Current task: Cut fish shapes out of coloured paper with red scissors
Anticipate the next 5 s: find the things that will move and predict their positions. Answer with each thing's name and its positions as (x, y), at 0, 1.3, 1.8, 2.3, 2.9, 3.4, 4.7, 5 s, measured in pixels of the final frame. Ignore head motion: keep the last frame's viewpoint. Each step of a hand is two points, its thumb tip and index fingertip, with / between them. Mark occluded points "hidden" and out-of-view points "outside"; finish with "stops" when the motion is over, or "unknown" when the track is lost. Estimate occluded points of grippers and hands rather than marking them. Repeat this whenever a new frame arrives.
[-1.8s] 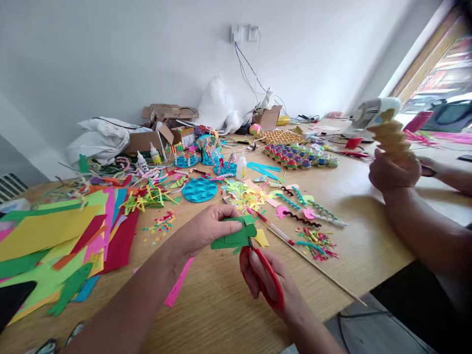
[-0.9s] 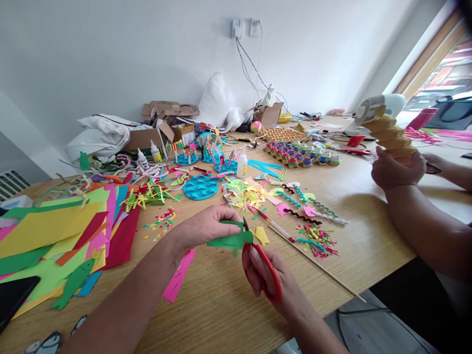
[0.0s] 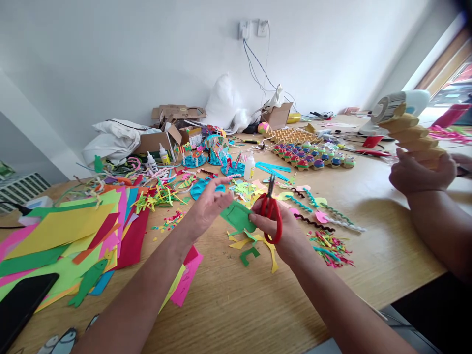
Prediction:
red-handled scissors: (268, 209) (251, 233) (254, 245) (255, 245) (256, 245) (258, 249) (259, 254) (259, 256)
green paper fish cutout: (239, 216) (216, 191) (221, 194) (223, 195) (224, 196) (226, 199) (230, 202) (233, 203)
left hand: (233, 193)/(231, 184) (231, 196)/(226, 195) (237, 200)/(232, 201) (239, 201)/(235, 205) (240, 203)/(235, 207) (240, 205)/(237, 207) (245, 205)/(238, 209) (247, 207)/(241, 210)
right hand: (250, 216)/(255, 212) (236, 222)/(246, 240) (237, 232)/(245, 253) (239, 231)/(246, 253) (237, 233)/(247, 254) (241, 237)/(248, 259) (243, 242)/(252, 264) (244, 242)/(250, 265)

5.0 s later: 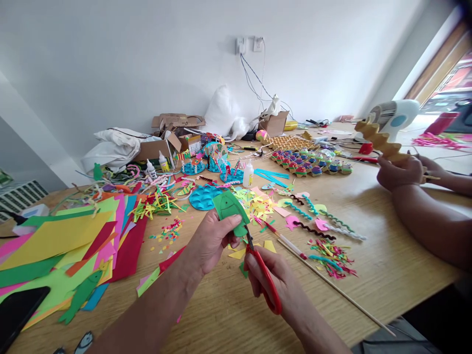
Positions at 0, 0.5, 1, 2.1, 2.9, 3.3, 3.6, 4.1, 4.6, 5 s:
red-handled scissors: (258, 266) (262, 271) (260, 270) (262, 269) (262, 271) (262, 272) (265, 274) (268, 276) stops
green paper fish cutout: (231, 211) (236, 219) (238, 219) (239, 223) (236, 221) (238, 222) (237, 221) (236, 224) (235, 228) (233, 229)
left hand: (245, 215)/(239, 219) (248, 220)/(244, 217) (251, 221)/(245, 219) (254, 222)/(249, 222) (252, 221)/(246, 220) (252, 222)/(248, 220) (254, 222)/(248, 221) (251, 228)/(248, 226) (248, 234)/(247, 229) (247, 235)/(247, 233)
right hand: (243, 252)/(250, 276) (250, 251)/(244, 274) (249, 249)/(242, 272) (250, 249)/(244, 272) (251, 250)/(249, 274) (250, 250)/(250, 275) (250, 251)/(253, 277) (253, 257)/(253, 283) (251, 266)/(259, 290) (250, 268)/(264, 292)

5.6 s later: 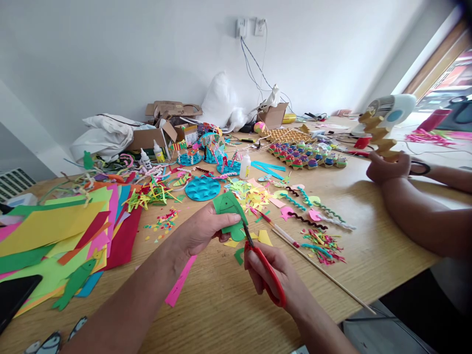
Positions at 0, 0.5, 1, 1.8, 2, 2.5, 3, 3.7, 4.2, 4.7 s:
green paper fish cutout: (231, 214) (231, 215) (234, 214) (238, 216) (238, 215) (238, 218) (238, 221) (235, 222) stops
left hand: (244, 217)/(237, 216) (246, 217)/(239, 217) (247, 217)/(242, 218) (251, 215)/(247, 220) (252, 216)/(247, 221) (250, 220)/(247, 221) (250, 222)/(245, 222) (248, 219)/(243, 222) stops

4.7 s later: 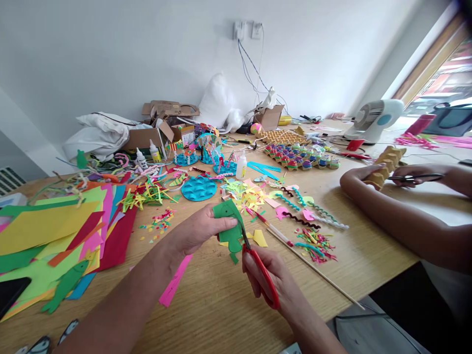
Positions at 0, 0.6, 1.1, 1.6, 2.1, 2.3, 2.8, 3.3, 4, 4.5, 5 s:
green paper fish cutout: (229, 224) (230, 227) (232, 228) (231, 227) (234, 229) (234, 229) (235, 231) (233, 234) (231, 238) stops
left hand: (242, 222)/(236, 223) (241, 225)/(236, 227) (244, 223)/(242, 226) (244, 223)/(241, 226) (247, 223)/(246, 228) (247, 223)/(246, 227) (248, 227)/(245, 230) (246, 228)/(246, 232) (242, 234)/(243, 236) (240, 238)/(241, 238) (242, 232)/(241, 235)
right hand: (243, 251)/(245, 275) (241, 253)/(249, 277) (243, 251)/(249, 276) (244, 251)/(250, 276) (245, 251)/(248, 276) (244, 250)/(250, 277) (245, 253)/(249, 277) (246, 254)/(252, 280) (243, 263)/(255, 285) (245, 265)/(257, 287) (242, 262)/(256, 284)

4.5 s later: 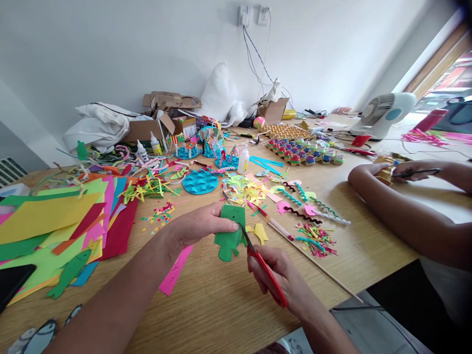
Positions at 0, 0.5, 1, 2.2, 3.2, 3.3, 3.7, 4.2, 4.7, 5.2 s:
green paper fish cutout: (230, 231) (231, 229) (239, 228) (240, 229) (241, 228) (241, 228) (243, 232) stops
left hand: (242, 230)/(242, 230) (244, 225)/(243, 228) (253, 222)/(250, 224) (256, 223)/(253, 226) (254, 219)/(254, 221) (254, 219)/(255, 220) (256, 221)/(257, 226) (255, 223)/(255, 227) (254, 224)/(253, 229) (259, 222)/(258, 227)
right hand: (246, 257)/(257, 279) (243, 254)/(256, 276) (249, 248)/(249, 272) (250, 247)/(253, 272) (252, 246)/(250, 270) (252, 246)/(251, 271) (253, 245)/(248, 268) (253, 249)/(249, 271) (253, 248)/(254, 274) (255, 248)/(251, 271)

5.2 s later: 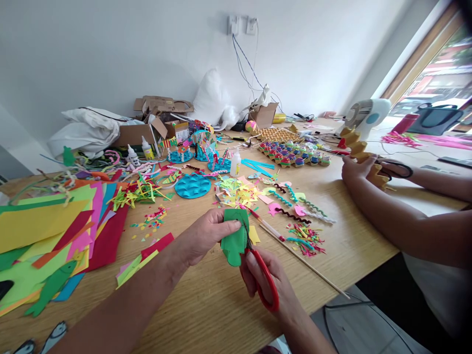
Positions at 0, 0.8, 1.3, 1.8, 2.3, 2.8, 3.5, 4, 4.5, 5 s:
red-handled scissors: (257, 267) (257, 268) (256, 267) (257, 268) (256, 268) (256, 269) (256, 269) (255, 268) (254, 269) (276, 249)
green paper fish cutout: (235, 236) (235, 236) (235, 237) (234, 239) (233, 240) (232, 243) (232, 244) (232, 247) (230, 249) (223, 233)
left hand: (248, 225)/(248, 230) (248, 223)/(246, 228) (249, 225)/(247, 230) (249, 228)/(247, 234) (246, 223)/(247, 227) (248, 227)/(246, 231) (246, 230)/(248, 233) (246, 233)/(248, 237) (248, 236)/(247, 241) (238, 220)/(233, 224)
right hand: (245, 251)/(242, 274) (246, 249)/(244, 275) (244, 251)/(242, 273) (245, 251)/(248, 276) (243, 252)/(247, 278) (243, 252)/(248, 279) (243, 255)/(248, 279) (243, 256)/(246, 278) (243, 253)/(247, 279) (259, 242)/(263, 257)

